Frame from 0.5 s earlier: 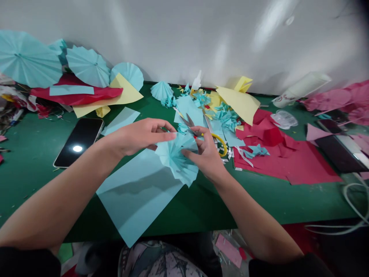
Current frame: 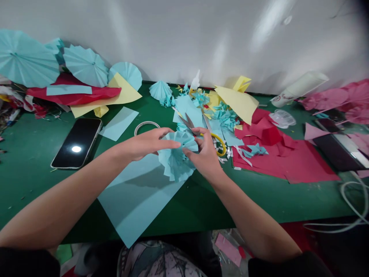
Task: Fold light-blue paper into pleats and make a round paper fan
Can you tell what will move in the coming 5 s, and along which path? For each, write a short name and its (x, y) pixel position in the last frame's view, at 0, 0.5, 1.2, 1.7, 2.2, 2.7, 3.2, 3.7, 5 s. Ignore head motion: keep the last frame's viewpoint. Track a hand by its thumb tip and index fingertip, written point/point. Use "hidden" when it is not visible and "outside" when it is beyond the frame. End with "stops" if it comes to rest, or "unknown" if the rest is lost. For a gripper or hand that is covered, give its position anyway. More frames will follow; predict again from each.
light-blue pleated paper fan: (176, 155) (175, 152) (173, 165) (170, 166) (172, 167) (171, 166) (171, 170) (171, 174) (168, 167)
left hand: (179, 141)/(176, 137) (168, 143)/(172, 138) (168, 158)/(174, 147) (169, 155)/(163, 157) (172, 157)/(167, 157) (168, 153)/(165, 155) (170, 158)/(165, 161) (170, 158)/(167, 162) (167, 157)/(157, 154)
right hand: (184, 149)/(191, 132) (182, 150)/(190, 130) (178, 159)/(179, 137) (178, 158)/(178, 137) (177, 156)/(178, 135) (178, 157)/(176, 136) (177, 159)/(175, 165) (176, 157)/(168, 156) (180, 149)/(168, 152)

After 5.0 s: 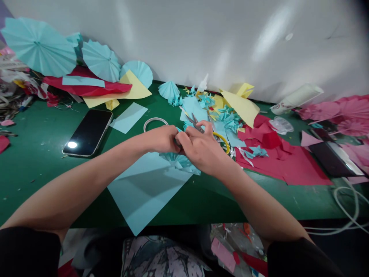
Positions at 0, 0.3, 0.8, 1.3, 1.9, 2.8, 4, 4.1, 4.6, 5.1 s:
light-blue pleated paper fan: (179, 158) (179, 157) (183, 158) (178, 160) (184, 151) (189, 155) (187, 149) (186, 146) (183, 148) (183, 148)
left hand: (178, 150)/(170, 145) (180, 150)/(172, 148) (180, 143)/(173, 143) (184, 146)/(177, 146) (183, 134)/(181, 137) (182, 142)/(179, 150) (183, 134)/(175, 140) (180, 130)/(173, 136) (179, 133)/(178, 135) (178, 134)/(179, 131)
right hand: (192, 141)/(179, 145) (190, 140)/(185, 137) (188, 141)/(189, 142) (187, 144)/(191, 149) (189, 140)/(188, 140) (194, 141)/(191, 146) (192, 139)/(191, 135) (194, 137)/(193, 135) (191, 138)/(192, 131) (193, 140)/(193, 126)

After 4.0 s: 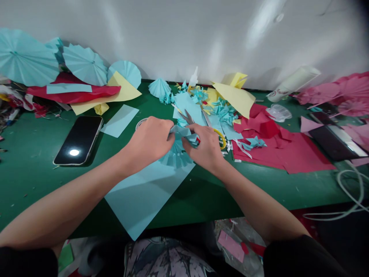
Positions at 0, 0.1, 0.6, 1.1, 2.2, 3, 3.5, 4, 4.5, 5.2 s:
light-blue pleated paper fan: (179, 148) (178, 145) (175, 147) (175, 147) (177, 155) (178, 156) (179, 158) (178, 158) (178, 157) (175, 160)
left hand: (173, 132)/(165, 140) (170, 129)/(163, 136) (169, 133)/(169, 135) (168, 133)/(169, 130) (172, 139)/(173, 139) (173, 139)/(166, 145) (173, 144)/(166, 148) (172, 144)/(166, 147) (172, 144)/(169, 145) (169, 147)/(172, 146)
right hand: (183, 137)/(183, 133) (185, 135)/(184, 133) (183, 136)/(182, 129) (185, 138)/(183, 124) (182, 144)/(177, 135) (181, 145)/(178, 134) (181, 145)/(178, 138) (181, 142)/(178, 142) (181, 142)/(180, 141) (180, 147)/(179, 148)

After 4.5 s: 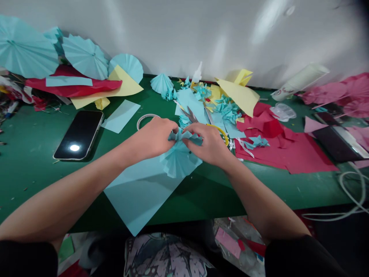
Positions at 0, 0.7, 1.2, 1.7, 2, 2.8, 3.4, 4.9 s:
light-blue pleated paper fan: (180, 154) (176, 157) stops
left hand: (174, 141)/(171, 142) (171, 144)/(174, 143) (172, 144)/(171, 144) (170, 148)/(174, 137) (169, 144)/(174, 139) stops
right hand: (183, 139)/(183, 138) (183, 144)/(181, 145) (179, 146)/(178, 142) (180, 142)/(181, 143) (180, 143)/(179, 139) (182, 142)/(182, 144) (181, 142)/(185, 145) (181, 142)/(187, 145)

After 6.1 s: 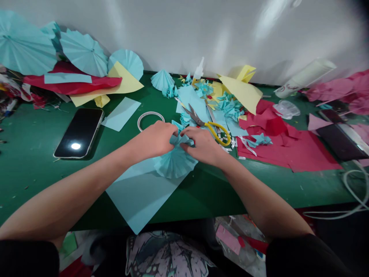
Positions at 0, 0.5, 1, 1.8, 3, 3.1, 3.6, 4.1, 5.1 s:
left hand: (174, 144)/(172, 143) (176, 143)/(176, 140) (174, 141)/(176, 140) (176, 142)/(176, 140) (177, 141)/(177, 141) (177, 141)/(177, 141) (179, 143)/(177, 140) (177, 142)/(177, 140) (183, 132)/(178, 133)
right hand: (182, 144)/(180, 144) (181, 140)/(180, 143) (182, 136)/(183, 146) (181, 137)/(182, 142) (184, 144)/(183, 139) (182, 142)/(182, 137) (184, 139)/(192, 143) (184, 140)/(189, 144) (184, 143)/(185, 145)

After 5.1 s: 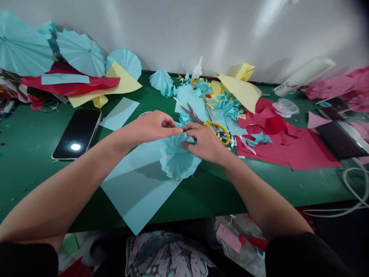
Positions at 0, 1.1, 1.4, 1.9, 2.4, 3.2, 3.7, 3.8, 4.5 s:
light-blue pleated paper fan: (179, 155) (165, 154) stops
thin white tape roll: (149, 122) (154, 115) (163, 98) (168, 101) (168, 101) (166, 104) (167, 101) (167, 102) (170, 98)
left hand: (181, 132)/(177, 133) (150, 121)/(149, 122) (163, 110)/(161, 110) (165, 114)/(168, 115) (165, 113)/(167, 115) (166, 116)/(168, 117) (163, 115)/(165, 112) (164, 117)/(167, 113) (171, 110)/(173, 105)
right hand: (183, 143)/(184, 145) (183, 117)/(181, 118) (169, 105)/(167, 95) (172, 108)/(173, 101) (174, 107)/(176, 109) (177, 109)/(173, 114) (167, 112)/(169, 114) (166, 114)/(168, 117) (176, 102)/(172, 89)

